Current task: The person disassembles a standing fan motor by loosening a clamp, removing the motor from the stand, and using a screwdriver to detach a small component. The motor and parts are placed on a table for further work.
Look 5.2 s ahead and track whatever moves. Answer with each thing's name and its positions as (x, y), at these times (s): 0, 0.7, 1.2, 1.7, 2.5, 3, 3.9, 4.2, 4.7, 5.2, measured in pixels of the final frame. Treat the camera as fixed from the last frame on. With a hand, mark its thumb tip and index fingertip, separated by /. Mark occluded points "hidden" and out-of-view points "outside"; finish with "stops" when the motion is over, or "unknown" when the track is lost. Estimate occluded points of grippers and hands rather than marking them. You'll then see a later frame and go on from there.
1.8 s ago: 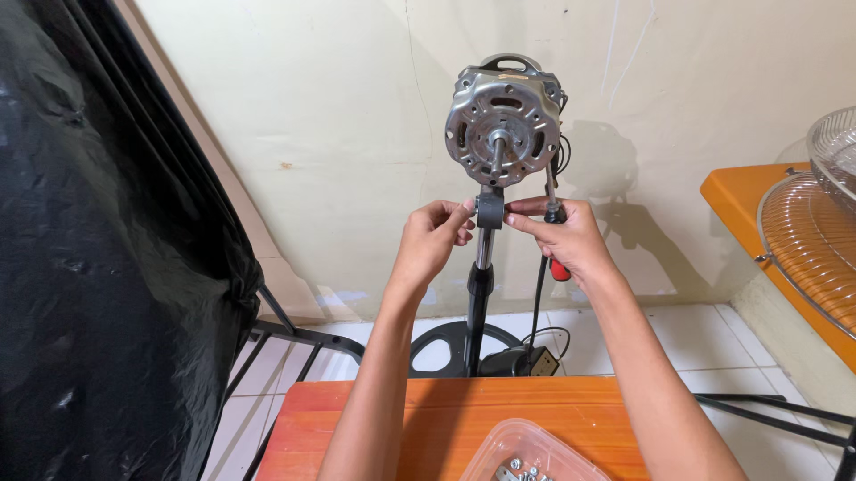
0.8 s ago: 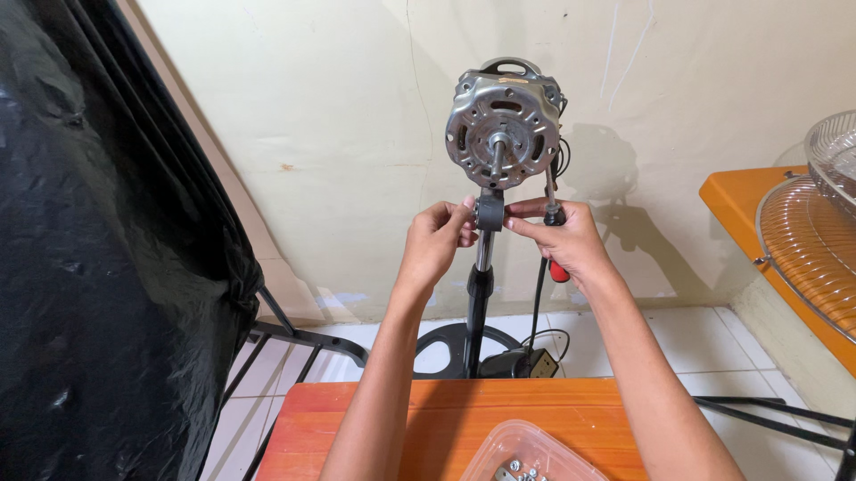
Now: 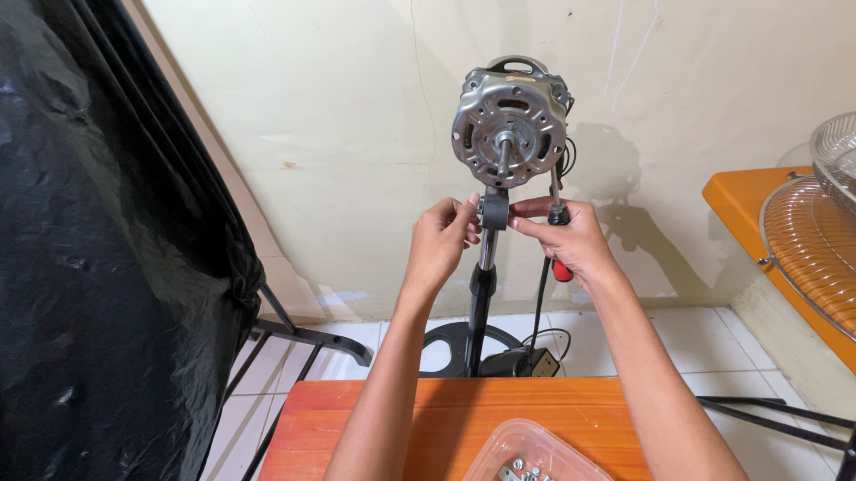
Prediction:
left hand: (475, 198)/(475, 226) (475, 198)/(477, 225) (474, 204)/(477, 212) (475, 218)/(476, 206) (454, 213)/(464, 204) (482, 205)/(483, 216) (486, 210)/(479, 234) (482, 204)/(485, 226) (483, 207)/(483, 230) (469, 197)/(469, 224)

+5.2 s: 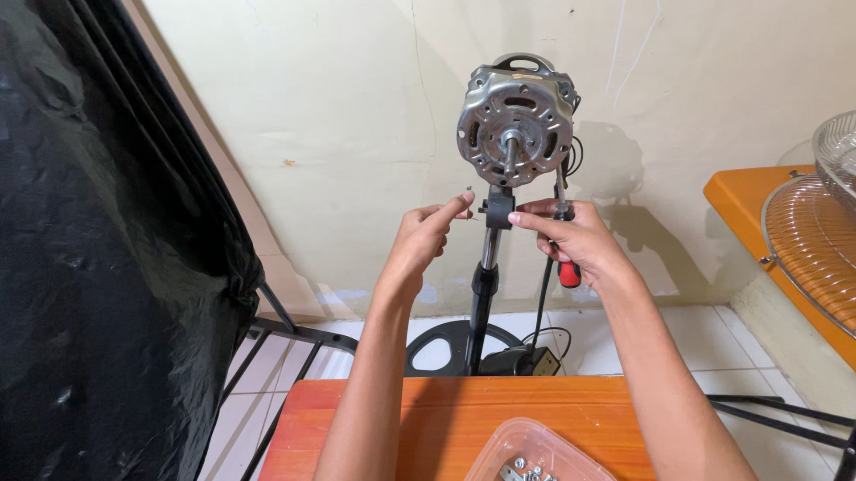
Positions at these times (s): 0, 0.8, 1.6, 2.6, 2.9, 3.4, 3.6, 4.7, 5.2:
red and black screwdriver: (564, 223) (567, 224) (570, 222) (572, 220) (574, 220) (576, 220) (579, 221) stops
metal clamp plate with tab: (469, 199) (479, 201) (483, 202) (485, 202) (485, 204) (486, 205) (484, 203) stops
left hand: (468, 196)/(468, 223) (476, 199)/(477, 223) (481, 200)/(477, 221) (478, 203)/(483, 220) (481, 203)/(484, 220) (481, 202)/(484, 220) (479, 202)/(482, 219) (484, 202)/(479, 223) (480, 200)/(483, 214)
right hand: (516, 220)/(521, 217) (516, 222)/(518, 209) (519, 224)/(520, 214) (526, 233)/(527, 217) (523, 235)/(529, 218) (525, 237)/(528, 218) (526, 236)/(525, 216) (535, 219)/(534, 215) (545, 224)/(543, 220)

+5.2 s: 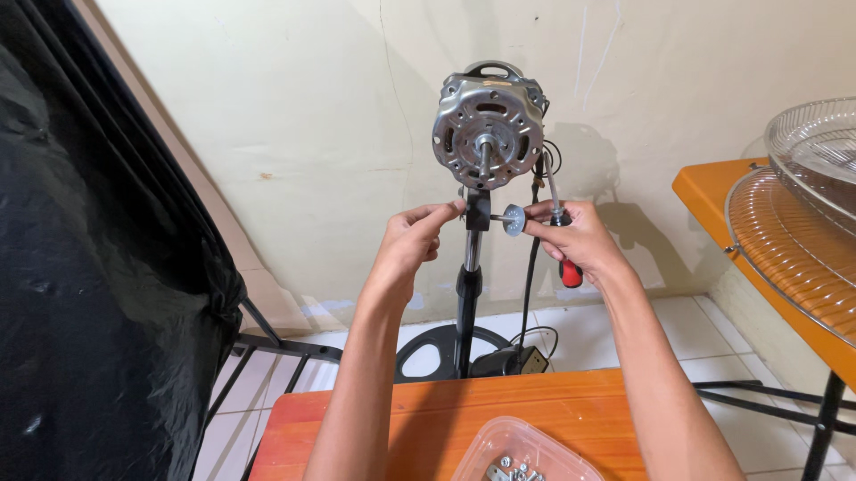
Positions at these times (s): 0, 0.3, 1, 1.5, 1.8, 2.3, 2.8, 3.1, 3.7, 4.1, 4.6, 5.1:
red and black screwdriver: (562, 224) (572, 235) (586, 366) (578, 407) (579, 400) (585, 378) (577, 399) (579, 403) (589, 373) (590, 365) (597, 375) (602, 373)
long silver bolt: (506, 218) (517, 226) (526, 397) (536, 427) (542, 414) (542, 394) (543, 424) (544, 422) (539, 396) (540, 379) (547, 375) (551, 368)
round metal clamp plate: (514, 220) (525, 230) (539, 400) (527, 462) (527, 462) (527, 462) (527, 462) (524, 456) (523, 425) (532, 428) (535, 430) (539, 407)
metal clamp plate with tab: (461, 202) (462, 201) (503, 366) (503, 403) (517, 432) hidden hidden hidden hidden hidden hidden hidden
left hand: (458, 205)/(463, 219) (462, 204)/(463, 220) (496, 385)/(485, 371) (493, 427)/(487, 393) (505, 460)/(502, 414) (500, 453)/(514, 411) (480, 422)/(512, 415) (496, 449)/(523, 438) (497, 419)/(508, 410) (500, 415)/(515, 408) (511, 400)/(529, 388) (511, 394)/(530, 383)
right hand: (525, 226)/(523, 222) (536, 236)/(528, 232) (554, 396)/(540, 385) (551, 438)/(541, 417) (546, 427)/(544, 404) (546, 389)/(548, 376) (546, 441)/(546, 410) (551, 437)/(546, 410) (551, 394)/(542, 378) (558, 384)/(544, 367) (558, 382)/(536, 369) (569, 372)/(547, 361)

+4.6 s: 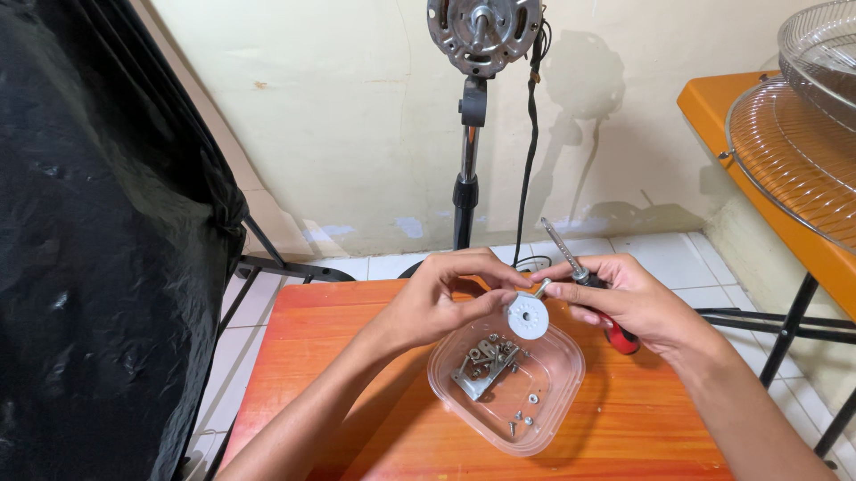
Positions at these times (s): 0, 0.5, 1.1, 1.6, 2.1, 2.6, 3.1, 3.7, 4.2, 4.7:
red and black screwdriver: (590, 285) (595, 285) (596, 288) (591, 290) (611, 269) (595, 278) (589, 281) (594, 278) (607, 275) (586, 282)
long silver bolt: (542, 287) (545, 282) (545, 280) (546, 276) (555, 245) (542, 263) (540, 269) (543, 265) (539, 266) (526, 289)
round metal clamp plate: (527, 317) (532, 299) (518, 288) (522, 286) (506, 268) (522, 285) (517, 281) (524, 276) (510, 265) (517, 273)
left hand: (505, 298)/(523, 287) (505, 295)/(524, 285) (510, 296)/(519, 262) (513, 285)/(525, 257) (489, 259)/(497, 254) (506, 274)/(502, 274) (507, 264)/(512, 264) (507, 280)/(516, 258) (497, 284)/(508, 244) (513, 299)/(521, 246)
right hand: (551, 291)/(531, 283) (563, 284)/(542, 277) (566, 277)/(543, 273) (564, 279)/(540, 274) (581, 249)/(570, 242) (551, 280)/(548, 266) (542, 289)/(545, 277) (546, 284)/(547, 271) (558, 270)/(551, 252) (541, 284)/(531, 272)

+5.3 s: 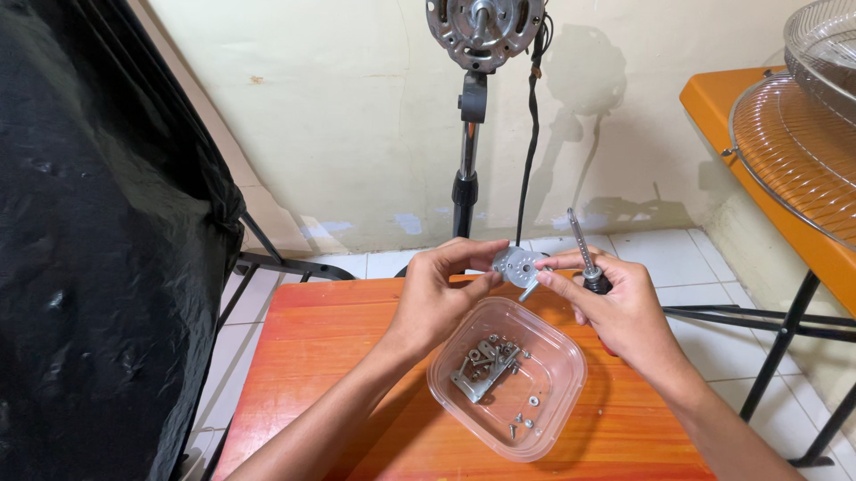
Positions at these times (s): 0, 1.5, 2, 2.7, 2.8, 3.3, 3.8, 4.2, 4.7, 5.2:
red and black screwdriver: (594, 278) (575, 290) (589, 282) (579, 297) (583, 293) (599, 281) (584, 287) (588, 293) (582, 301) (566, 309)
long silver bolt: (531, 286) (520, 304) (525, 282) (522, 277) (523, 276) (535, 272) (518, 272) (511, 269) (498, 309) (498, 359)
round metal clamp plate: (519, 267) (512, 289) (510, 281) (505, 271) (501, 264) (509, 268) (524, 277) (518, 271) (505, 306) (501, 367)
left hand: (497, 279)/(507, 245) (496, 274)/(512, 254) (500, 277)/(508, 253) (494, 265)/(499, 242) (486, 255)/(495, 241) (498, 283)/(507, 246) (520, 306)/(529, 251) (514, 296)/(527, 241) (496, 330)/(518, 288) (491, 348)/(514, 340)
right hand: (548, 281)/(541, 268) (529, 301)/(525, 281) (542, 282)/(534, 266) (530, 295)/(531, 270) (538, 290)/(535, 269) (547, 283)/(543, 270) (549, 278)/(535, 279) (555, 282)/(537, 278) (534, 318)/(538, 305) (559, 296)/(535, 290)

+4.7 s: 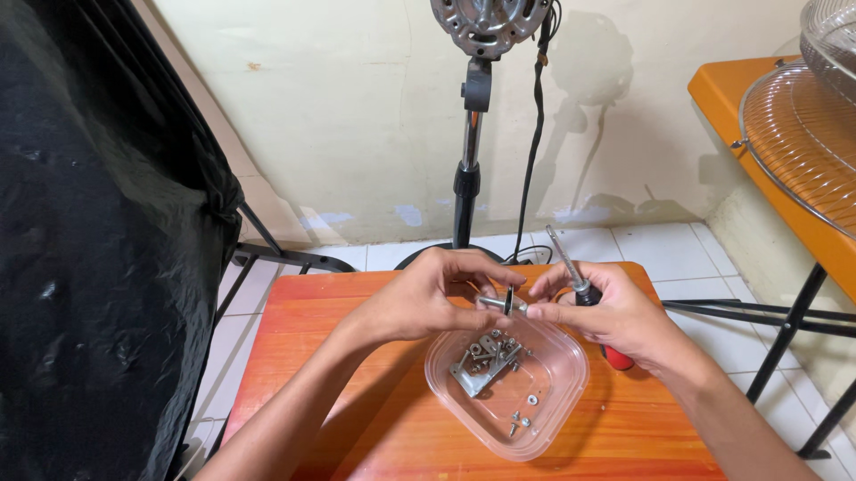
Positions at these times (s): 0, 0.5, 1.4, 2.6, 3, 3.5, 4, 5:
red and black screwdriver: (586, 295) (569, 304) (503, 355) (484, 353) stops
silver fan motor: (490, 16) (490, 16) (490, 16) (506, 7) (507, 9) (497, 16) (500, 19) (526, 37)
long silver bolt: (500, 303) (500, 354) hidden hidden hidden hidden hidden hidden
round metal clamp plate: (508, 301) (503, 362) hidden hidden hidden hidden hidden hidden
clear plastic parts container: (507, 379) (507, 379) (509, 399) (510, 376) stops
left hand: (499, 325)/(521, 282) (494, 343)/(516, 335) (477, 306)/(486, 318) (455, 142)/(447, 112) (482, 139)/(479, 130) (486, 142)/(475, 123) (490, 151)/(487, 138) (513, 170)/(510, 181)
right hand: (537, 313)/(540, 300) (563, 291)/(537, 284) (494, 346)/(488, 309) (482, 126)/(497, 98) (488, 122)/(489, 98) (474, 138)/(476, 107) (483, 143)/(478, 109) (481, 149)/(490, 110)

